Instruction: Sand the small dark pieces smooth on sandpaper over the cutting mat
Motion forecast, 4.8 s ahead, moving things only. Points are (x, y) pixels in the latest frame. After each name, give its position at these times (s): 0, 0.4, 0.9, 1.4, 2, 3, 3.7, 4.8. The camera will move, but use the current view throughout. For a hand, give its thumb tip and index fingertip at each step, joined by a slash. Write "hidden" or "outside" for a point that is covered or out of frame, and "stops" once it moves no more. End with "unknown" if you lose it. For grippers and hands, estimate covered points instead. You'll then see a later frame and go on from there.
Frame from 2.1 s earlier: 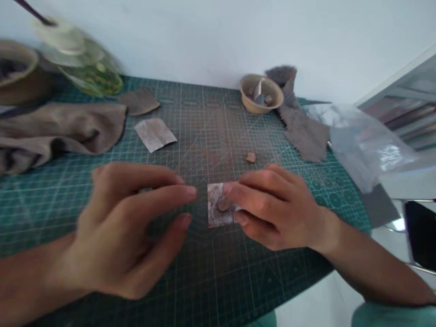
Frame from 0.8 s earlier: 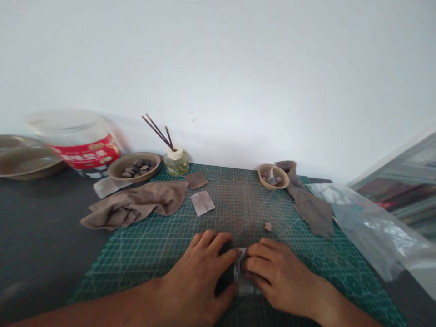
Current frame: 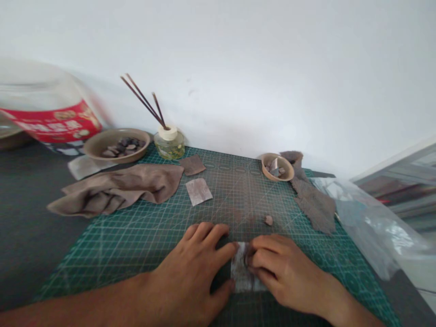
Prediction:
small round dark brown piece: (249, 260) (246, 272) (248, 252) (247, 283) (258, 250) (256, 241) (249, 256) (269, 246)
left hand: (227, 281)/(237, 256) (227, 282)/(237, 256) (227, 284)/(238, 252) (229, 285)/(238, 253) (227, 284)/(237, 254) (224, 281)/(238, 251) (227, 284)/(238, 250) (256, 249)/(263, 249)
right hand: (252, 270)/(248, 275) (251, 274)/(249, 279) (255, 264)/(253, 269) (251, 283)/(255, 288) (255, 266)/(257, 271) (257, 255)/(257, 260) (255, 270)/(257, 263) (279, 262)/(265, 225)

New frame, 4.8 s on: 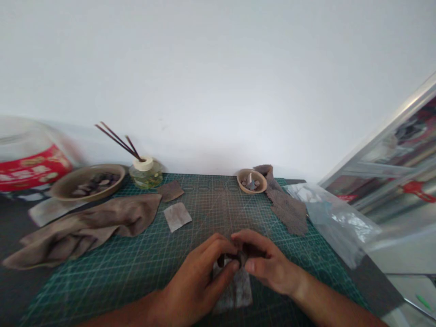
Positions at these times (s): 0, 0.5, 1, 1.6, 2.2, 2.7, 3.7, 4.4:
small round dark brown piece: (241, 258) (242, 255) (239, 261) (241, 269) (240, 259) (236, 257) (240, 259) (241, 257)
left hand: (232, 264)/(238, 262) (227, 261)/(236, 261) (235, 274)/(237, 261) (240, 267)/(235, 268) (235, 269)/(237, 259) (231, 263)/(238, 254) (227, 263)/(234, 265) (229, 266)/(241, 257)
right hand: (250, 271)/(237, 239) (252, 263)/(239, 237) (245, 271)/(240, 253) (247, 281)/(243, 263) (246, 272)/(244, 254) (243, 272)/(243, 252) (243, 277)/(243, 255) (241, 269)/(243, 259)

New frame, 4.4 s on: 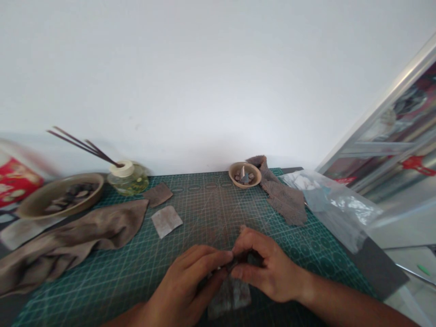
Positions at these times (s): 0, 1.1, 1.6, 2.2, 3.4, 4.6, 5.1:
small round dark brown piece: (233, 261) (229, 266) (231, 269) (232, 271) (236, 258) (205, 245) (205, 245)
left hand: (220, 271)/(232, 260) (220, 274)/(224, 266) (222, 277)/(228, 266) (223, 278)/(228, 270) (204, 300)/(222, 279) (205, 298)/(219, 283) (228, 294)/(236, 282)
right hand: (233, 274)/(235, 262) (238, 279)/(231, 263) (237, 279)/(236, 266) (237, 283)/(236, 268) (242, 270)/(236, 258) (250, 234)/(235, 232) (251, 246)/(232, 241)

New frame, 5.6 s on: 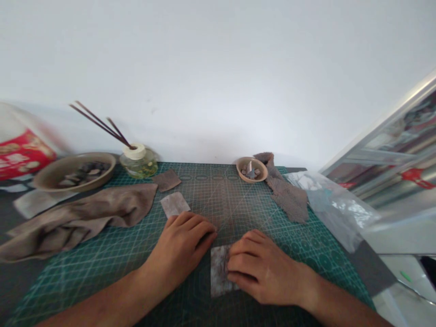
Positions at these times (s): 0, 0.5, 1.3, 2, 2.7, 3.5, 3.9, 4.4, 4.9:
small dark brown piece: hidden (224, 268) (235, 259) (235, 249) (235, 253) (232, 277) (224, 273) (232, 246) (234, 268)
left hand: (213, 234)/(215, 235) (206, 282)/(216, 272) (208, 283)/(215, 272) (206, 281)/(215, 269) (206, 284)/(214, 269) stops
right hand: (230, 279)/(231, 271) (233, 278)/(234, 279) (237, 274)/(239, 276) (236, 265)/(239, 267) (236, 269)/(240, 271) (239, 280)/(243, 284) (236, 275)/(239, 278) (238, 260)/(239, 265) (237, 277)/(241, 280)

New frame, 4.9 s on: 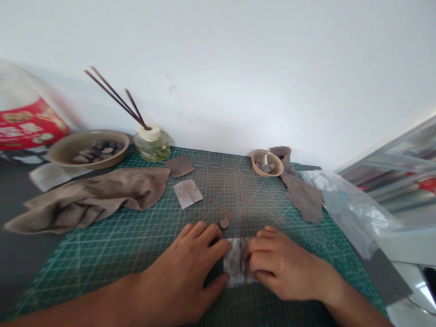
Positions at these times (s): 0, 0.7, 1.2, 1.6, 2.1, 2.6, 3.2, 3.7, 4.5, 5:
small dark brown piece: (247, 261) (241, 255) (240, 250) (243, 252) (246, 250) (245, 255) (238, 254) (239, 256) (236, 251) (248, 236)
left hand: (220, 273)/(226, 260) (220, 273)/(227, 261) (230, 252)/(233, 250) (227, 247)/(239, 246) (226, 253)/(245, 244) (230, 258)/(241, 249) (220, 267)/(232, 253) (218, 273)/(224, 266) (221, 276)/(224, 265) (222, 275)/(225, 264)
right hand: (249, 269)/(253, 273) (245, 269)/(248, 270) (248, 256)/(245, 251) (253, 252)/(247, 248) (255, 250)/(249, 248) (255, 252)/(245, 249) (247, 273)/(245, 269) (246, 268)/(250, 272) (246, 259)/(246, 264) (252, 250)/(255, 256)

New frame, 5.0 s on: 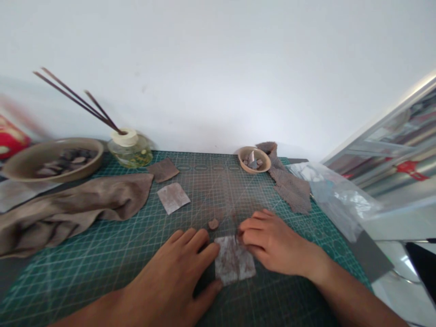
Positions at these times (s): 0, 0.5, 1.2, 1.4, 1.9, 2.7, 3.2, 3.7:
small round dark brown piece: (213, 223) (213, 223) (231, 252) (228, 259) (228, 262) (227, 247) (240, 244) (231, 268)
small dark brown piece: (240, 236) (250, 206) (253, 197) stops
right hand: (245, 249)/(247, 255) (251, 210)/(248, 210) (237, 260)/(236, 263) (236, 278)/(242, 278) (235, 270)/(241, 272) (234, 259)/(239, 259) (236, 262)/(242, 263) (236, 272)/(244, 272)

